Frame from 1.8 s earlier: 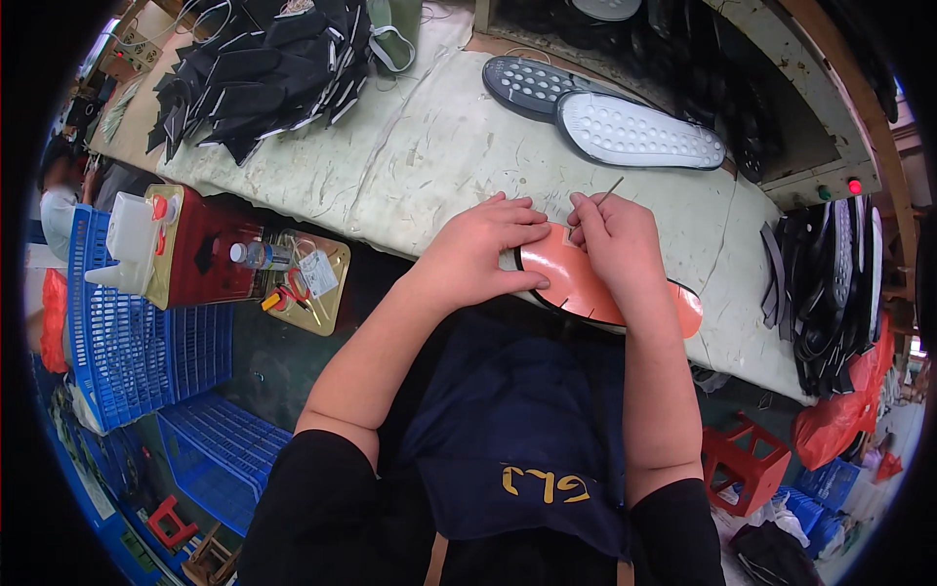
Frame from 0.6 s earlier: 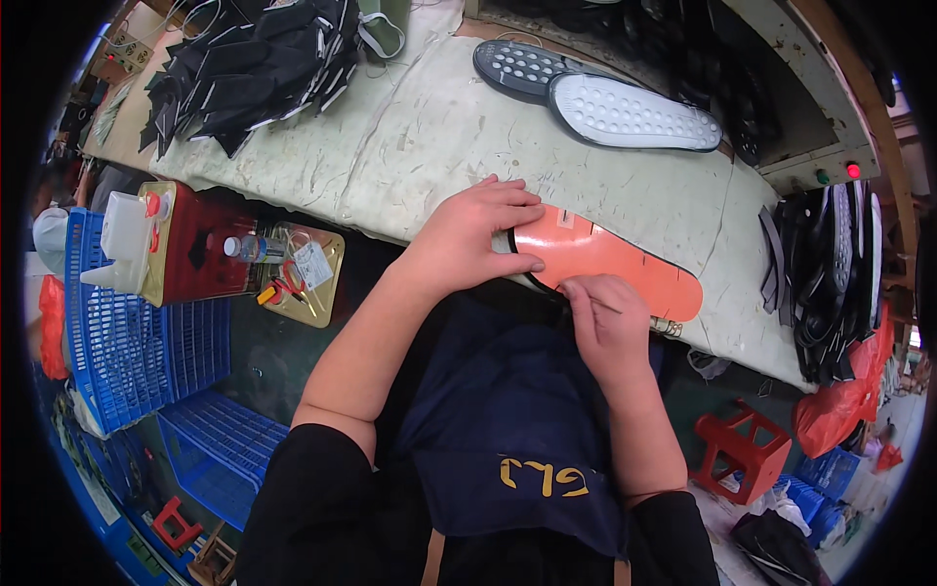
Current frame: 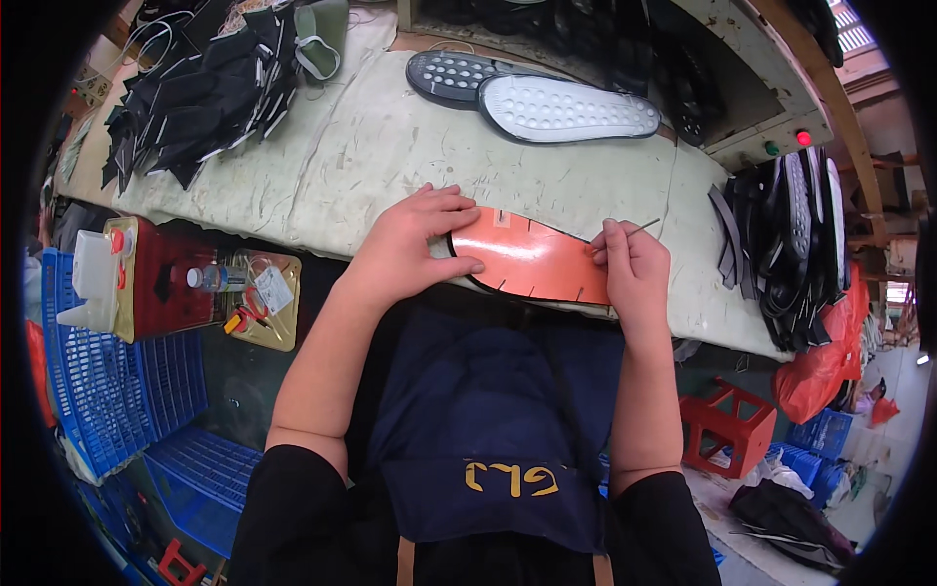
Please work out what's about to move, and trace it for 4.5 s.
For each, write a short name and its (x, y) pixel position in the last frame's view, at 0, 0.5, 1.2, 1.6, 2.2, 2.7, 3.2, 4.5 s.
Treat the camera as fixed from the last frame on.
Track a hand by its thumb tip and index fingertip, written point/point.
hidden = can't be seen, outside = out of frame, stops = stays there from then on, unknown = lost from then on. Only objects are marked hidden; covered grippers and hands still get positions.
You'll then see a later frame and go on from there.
orange insole-shaped template: (549, 261) hidden hidden (553, 253) (661, 222) (679, 215) (689, 217) (555, 271)
thin marking pen: (632, 233) (626, 271) (614, 323) (658, 295) hidden hidden hidden hidden
right hand: (606, 221)/(598, 247) (609, 224)/(602, 238) (587, 299)/(589, 302) (644, 250)/(640, 250) (700, 269)/(691, 276) (712, 263)/(694, 271) (721, 265)/(703, 269) (621, 256)/(628, 266)

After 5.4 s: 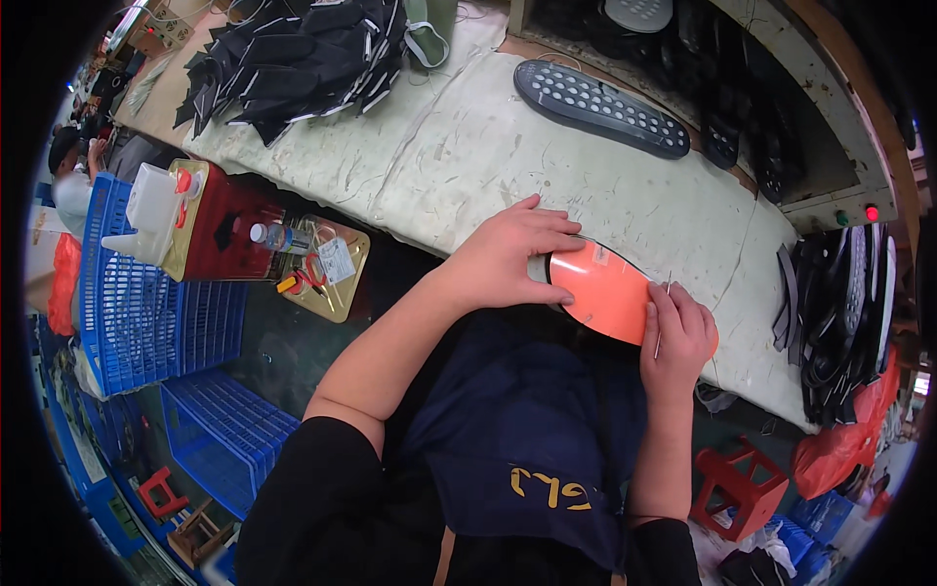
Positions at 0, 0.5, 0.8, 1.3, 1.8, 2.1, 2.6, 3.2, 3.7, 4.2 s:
thin marking pen: (660, 325) (664, 326) (669, 327) (650, 242) (637, 232) (635, 270) (627, 336) (717, 309) (699, 287) (684, 378)
right hand: (653, 307)/(658, 286) (659, 302)/(663, 283) (666, 302)/(669, 281) (629, 238)/(612, 248) (612, 230)/(609, 247) (632, 246)/(625, 248) (593, 321)/(595, 321) (687, 296)/(676, 306) (680, 283)/(676, 293) (661, 351)/(660, 349)

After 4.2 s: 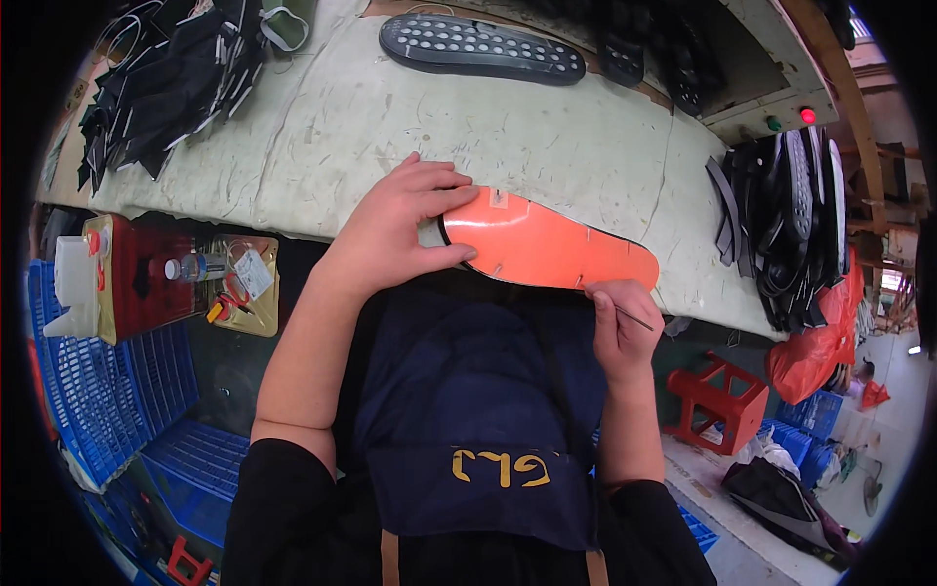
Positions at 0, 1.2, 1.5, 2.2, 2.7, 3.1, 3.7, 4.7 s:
orange insole-shaped template: hidden (620, 208) (667, 224) (647, 199) (644, 223) (539, 225) (528, 212) (528, 215)
thin marking pen: (627, 314) (704, 273) (717, 266) (717, 261) (728, 274) hidden hidden hidden
black dimpled shoe sole: (482, 50) (482, 50) (482, 50) (492, 53) (532, 195) (523, 200) (524, 222) (524, 223)
right hand: (594, 290)/(592, 288) (680, 233)/(676, 239) (708, 248)/(696, 253) (706, 241)/(693, 247) (709, 249)/(695, 258) (619, 199)/(624, 211) (606, 186)/(613, 196) (609, 189)/(615, 199)

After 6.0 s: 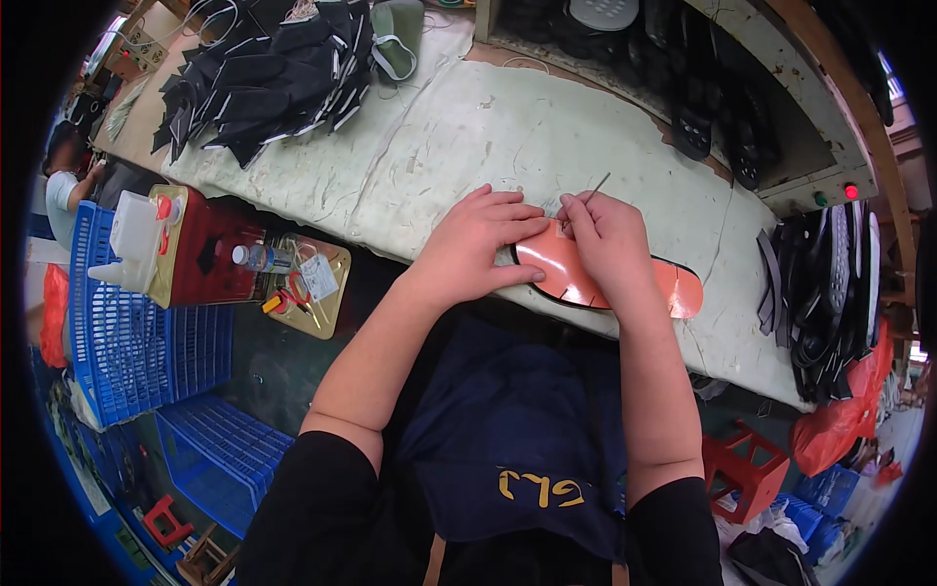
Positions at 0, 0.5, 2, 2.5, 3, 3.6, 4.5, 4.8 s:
orange insole-shaped template: (593, 275) (605, 266) (599, 271) (608, 273) (605, 264) (689, 270) (691, 256) (667, 232)
thin marking pen: (590, 196) (609, 296) hidden (663, 318) (711, 317) (751, 315) (754, 307) hidden
black dimpled shoe sole: (589, 289) (601, 270) (597, 273) (604, 280) (592, 293) (587, 274) hidden hidden
left hand: (536, 276)/(542, 223) (532, 275)/(539, 222) (529, 276)/(539, 221) (531, 275)/(540, 220) (532, 269)/(536, 216) (525, 304)/(531, 198) (667, 71)/(662, 30) (636, 40)/(596, 3)
right hand: (567, 197)/(567, 213) (577, 288)/(573, 293) (672, 266)/(664, 271) (640, 301)/(639, 303) (677, 252)/(673, 244) (747, 294)/(741, 294) (749, 292)/(739, 290) (718, 265)/(714, 259)

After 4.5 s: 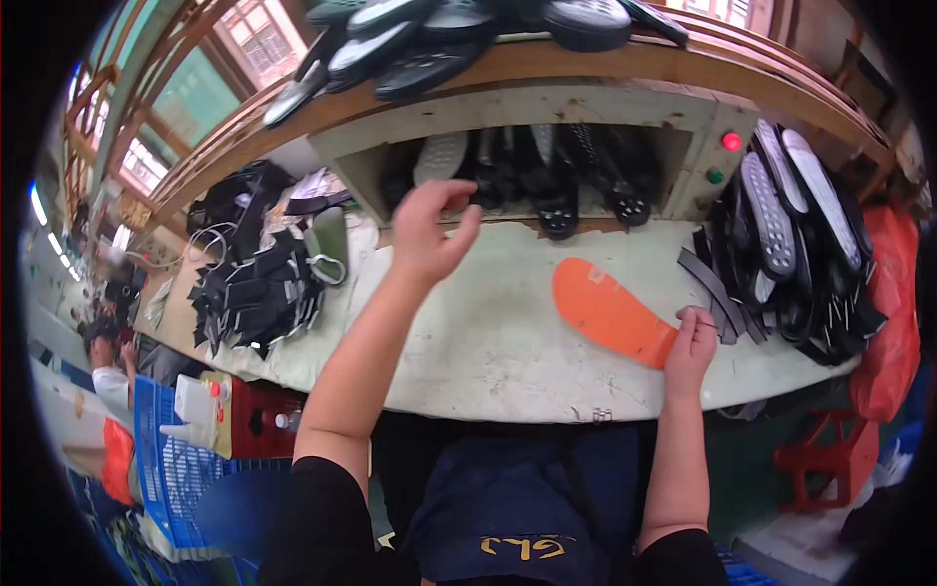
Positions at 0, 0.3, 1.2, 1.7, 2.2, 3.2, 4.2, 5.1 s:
orange insole-shaped template: (615, 315) (572, 310) (597, 316) (594, 315) (597, 315) (594, 313) (591, 314) (597, 308)
white dimpled sole with black rim: hidden hidden (515, 143) (515, 143) (513, 142) (528, 157) (403, 302) (432, 291)
left hand: (468, 199)/(450, 169) (486, 159)/(450, 144) (514, 172)/(476, 133) (509, 170)/(476, 133) (506, 171)/(475, 133) (486, 195)/(468, 143) (359, 340)/(374, 337) (414, 286)/(440, 269)
right hand: (689, 314)/(680, 317) (643, 308)/(638, 305) (656, 305)/(651, 306) (657, 305)/(652, 306) (657, 305)/(654, 305) (661, 304)/(656, 306) (642, 286)/(636, 287) (663, 295)/(655, 295)

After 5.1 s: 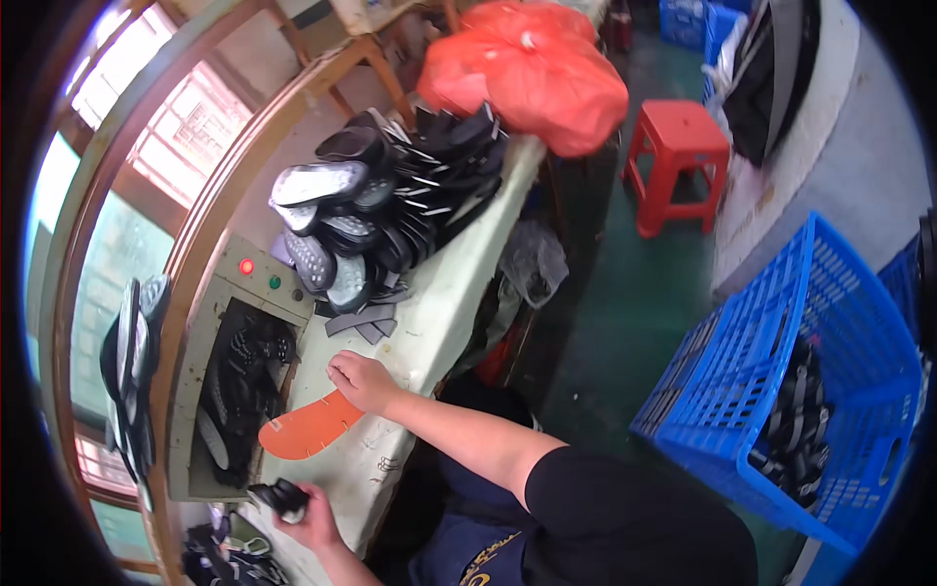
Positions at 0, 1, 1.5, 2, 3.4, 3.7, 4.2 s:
orange insole-shaped template: (312, 425) (350, 367) (346, 360) (371, 478) (353, 495) stops
white dimpled sole with black rim: (284, 501) (302, 466) (306, 476) (350, 490) (357, 497) stops
left hand: (273, 509)/(274, 488) (313, 499)/(270, 479) (324, 517)/(278, 499) (376, 522)/(325, 506) (363, 527)/(337, 513) stops
right hand: (330, 369)/(333, 371) (375, 318)/(379, 333) (374, 317)/(378, 332) (344, 428)/(355, 427) (327, 479)/(337, 480) stops

